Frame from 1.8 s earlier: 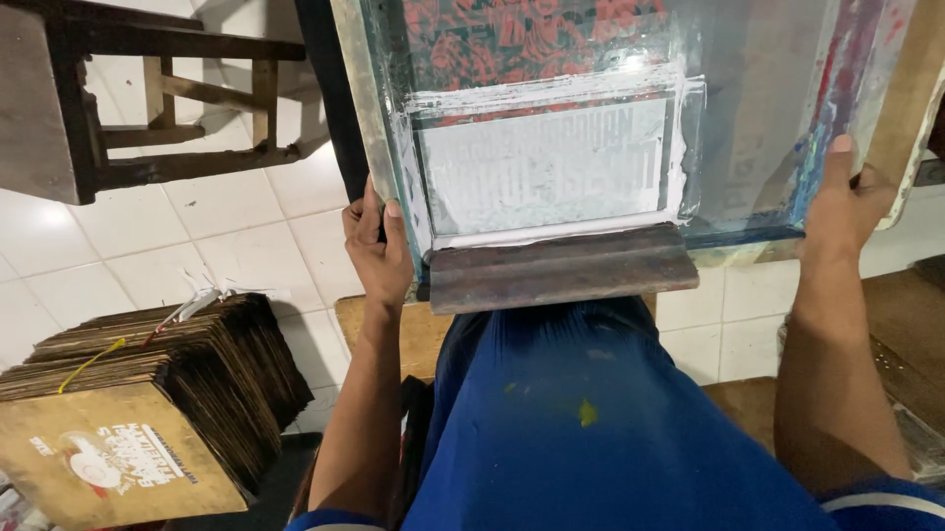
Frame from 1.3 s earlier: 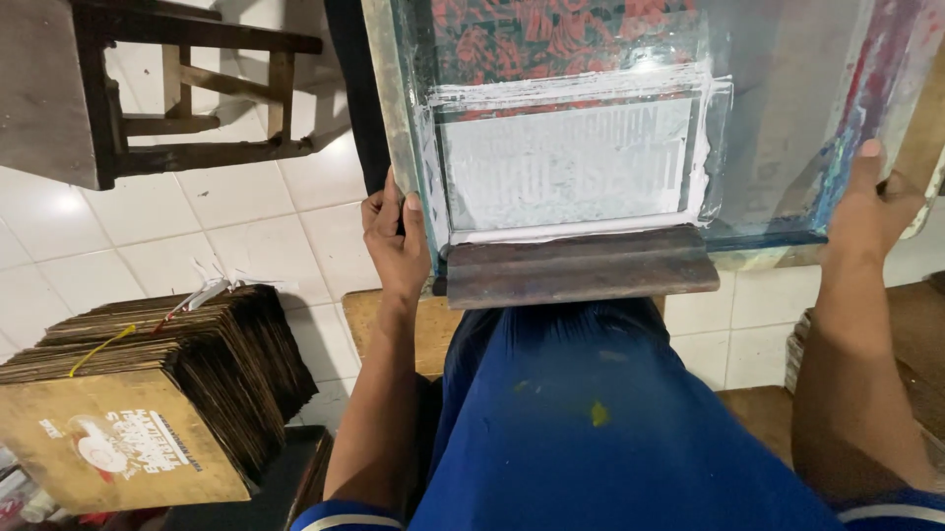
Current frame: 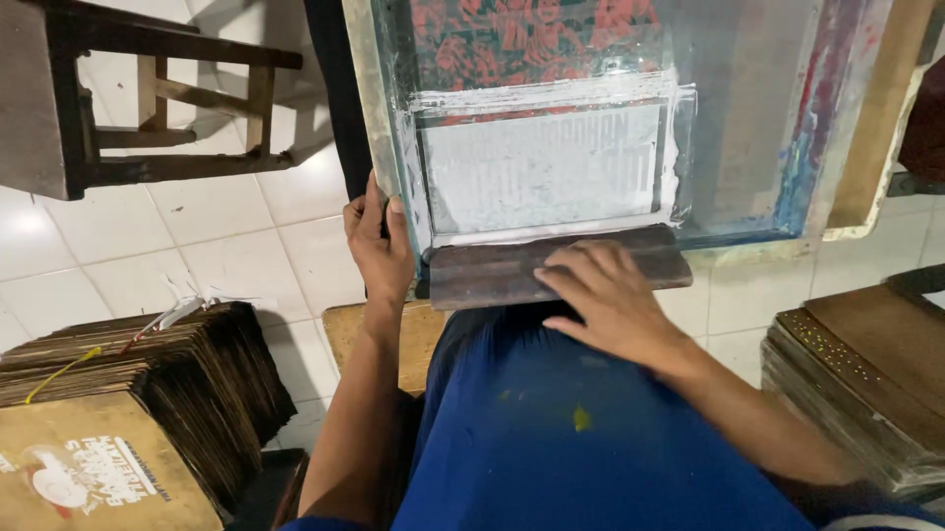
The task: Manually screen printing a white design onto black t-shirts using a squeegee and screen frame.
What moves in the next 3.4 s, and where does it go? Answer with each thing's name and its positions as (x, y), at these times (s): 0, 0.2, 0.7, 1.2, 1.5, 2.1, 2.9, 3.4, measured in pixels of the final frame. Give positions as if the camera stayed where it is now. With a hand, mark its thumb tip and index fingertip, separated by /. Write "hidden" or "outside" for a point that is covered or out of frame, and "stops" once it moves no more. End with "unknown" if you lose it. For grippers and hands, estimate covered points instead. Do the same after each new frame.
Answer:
screen printing frame: (620, 103) (622, 117) (594, 102) (594, 90) (594, 92) (584, 101) (605, 123) (613, 107)
dark wooden squeegee: (560, 268) (565, 248) (568, 231) (550, 180) (562, 110) (566, 123) (557, 266) (555, 272)
right hand: (561, 297)/(561, 260) (548, 267)/(543, 247) (552, 243)/(548, 223) (542, 180)/(529, 170) (550, 135)/(532, 114) (558, 146)/(534, 118) (545, 268)/(533, 259) (799, 154)/(843, 145)

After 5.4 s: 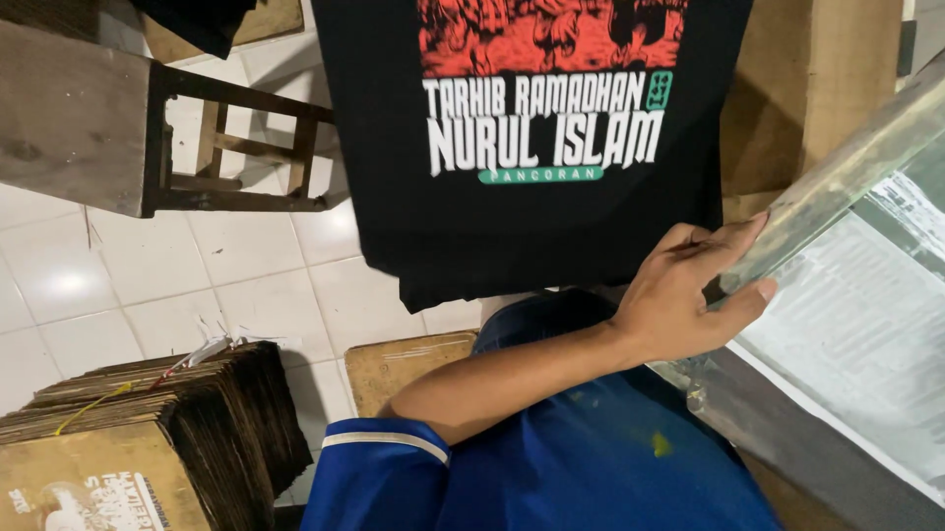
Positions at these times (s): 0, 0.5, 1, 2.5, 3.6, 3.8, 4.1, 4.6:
screen printing frame: (901, 295) (920, 245) (714, 106) (636, 104) stops
dark wooden squeegee: (812, 450) (859, 410) (644, 286) (593, 274) stops
left hand: (766, 290)/(762, 217) (767, 259)/(751, 183) (486, 197)/(468, 166) (442, 193)/(422, 173) (441, 197)/(421, 175) stops

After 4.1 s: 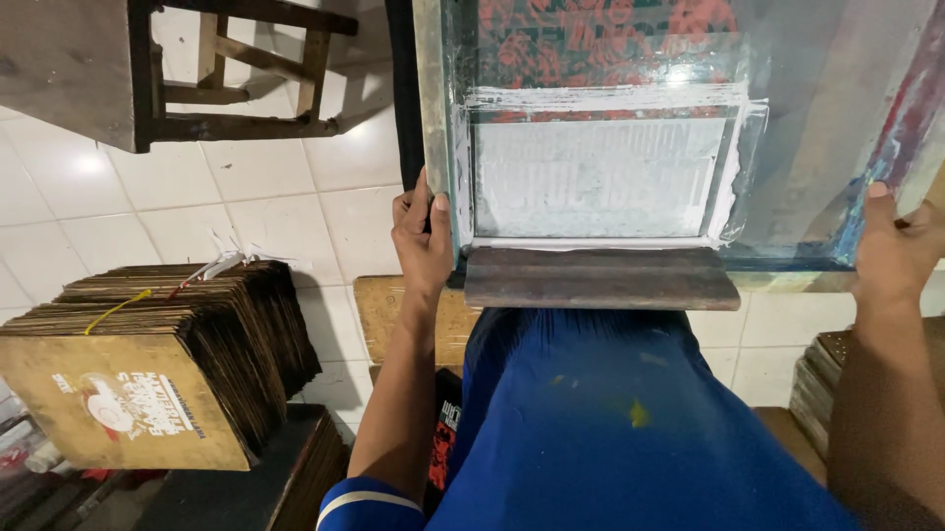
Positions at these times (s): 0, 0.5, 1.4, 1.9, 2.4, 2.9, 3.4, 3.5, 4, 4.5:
right hand: (882, 187)/(882, 191) (879, 185)/(878, 198) (874, 191)/(871, 192) (871, 188)/(872, 191) (871, 188)/(876, 203) (871, 188)/(873, 194) (872, 187)/(901, 223) (873, 187)/(911, 238) (872, 189)/(874, 195) (871, 191)/(874, 200)

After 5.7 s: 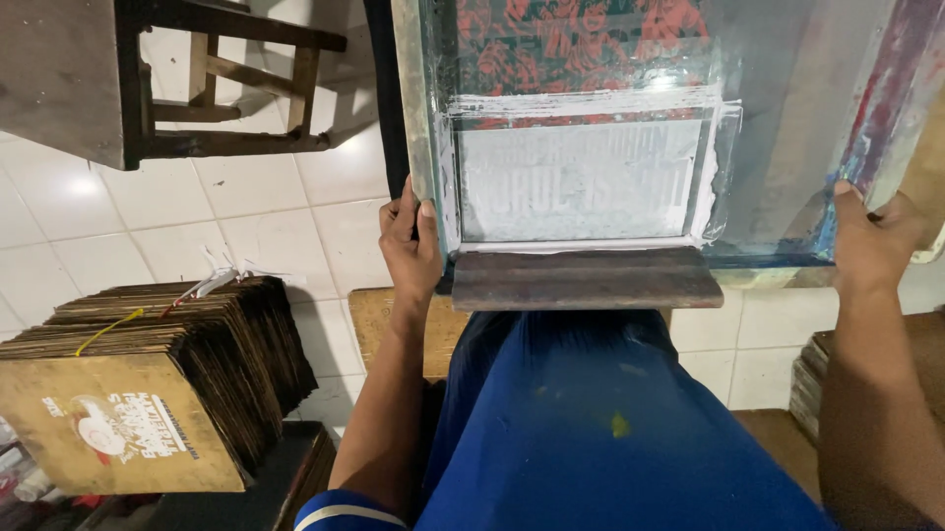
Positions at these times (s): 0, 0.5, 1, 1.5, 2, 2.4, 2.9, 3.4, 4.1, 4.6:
screen printing frame: (653, 112) (652, 108) (653, 100) (639, 118) (621, 122) (618, 116) (626, 100) (617, 107) (615, 103) (632, 117)
dark wooden squeegee: (585, 279) (585, 278) (585, 275) (591, 241) (597, 244) (590, 145) (593, 170) (588, 242) (586, 226) (579, 199)
left hand: (426, 210)/(409, 180) (427, 207)/(409, 177) (429, 204)/(409, 174) (419, 207)/(401, 177) stops
right hand: (849, 182)/(863, 211) (852, 179)/(860, 191) (850, 176)/(914, 167) (575, 258)/(569, 236) (583, 262)/(576, 235) (575, 164)/(581, 140) (576, 176)/(562, 159) (577, 248)/(563, 228) (571, 235)/(557, 214) (572, 206)/(559, 195)

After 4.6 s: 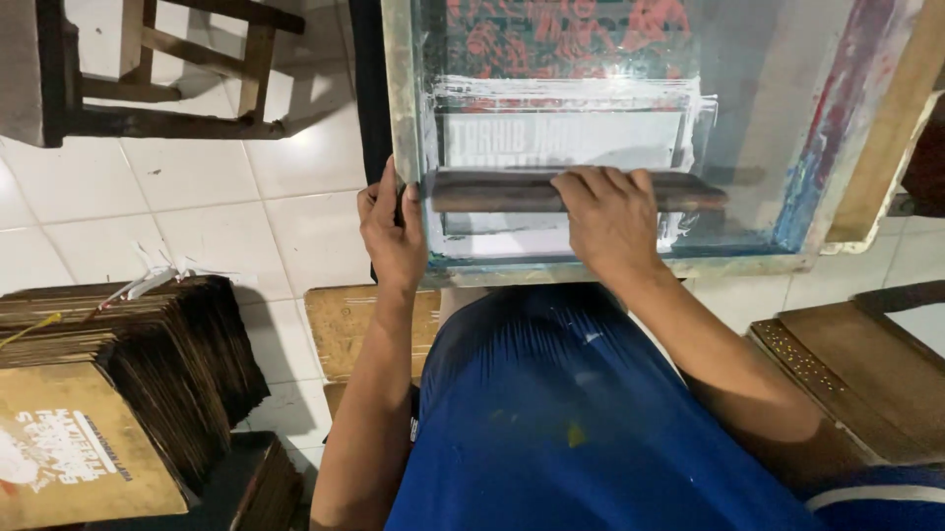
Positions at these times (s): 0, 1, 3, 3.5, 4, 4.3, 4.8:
screen printing frame: (632, 111) (630, 113) outside (798, 410) (702, 164) (629, 114) (626, 113)
dark wooden squeegee: (576, 192) (569, 266) (915, 490) outside (599, 323) (563, 278) (563, 275)
left hand: (408, 193)/(389, 160) (414, 191)/(392, 159) (823, 302)/(845, 236) (681, 373)/(689, 296) (450, 230)/(434, 188) (408, 217)/(386, 182) (406, 214)/(385, 178)
right hand: (570, 198)/(559, 186) (810, 168)/(807, 187) unknown

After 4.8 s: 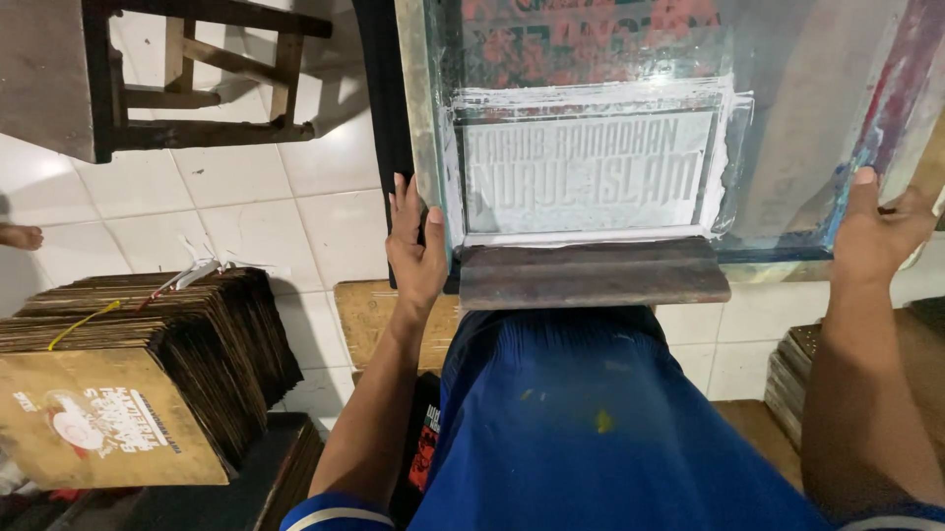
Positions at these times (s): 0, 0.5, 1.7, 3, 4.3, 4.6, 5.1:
right hand: (868, 170)/(905, 139) (864, 173)/(869, 165) (841, 209)/(855, 238) (779, 222)/(770, 245) (789, 232)/(761, 221) (785, 235)/(762, 231) (790, 232)/(768, 220)

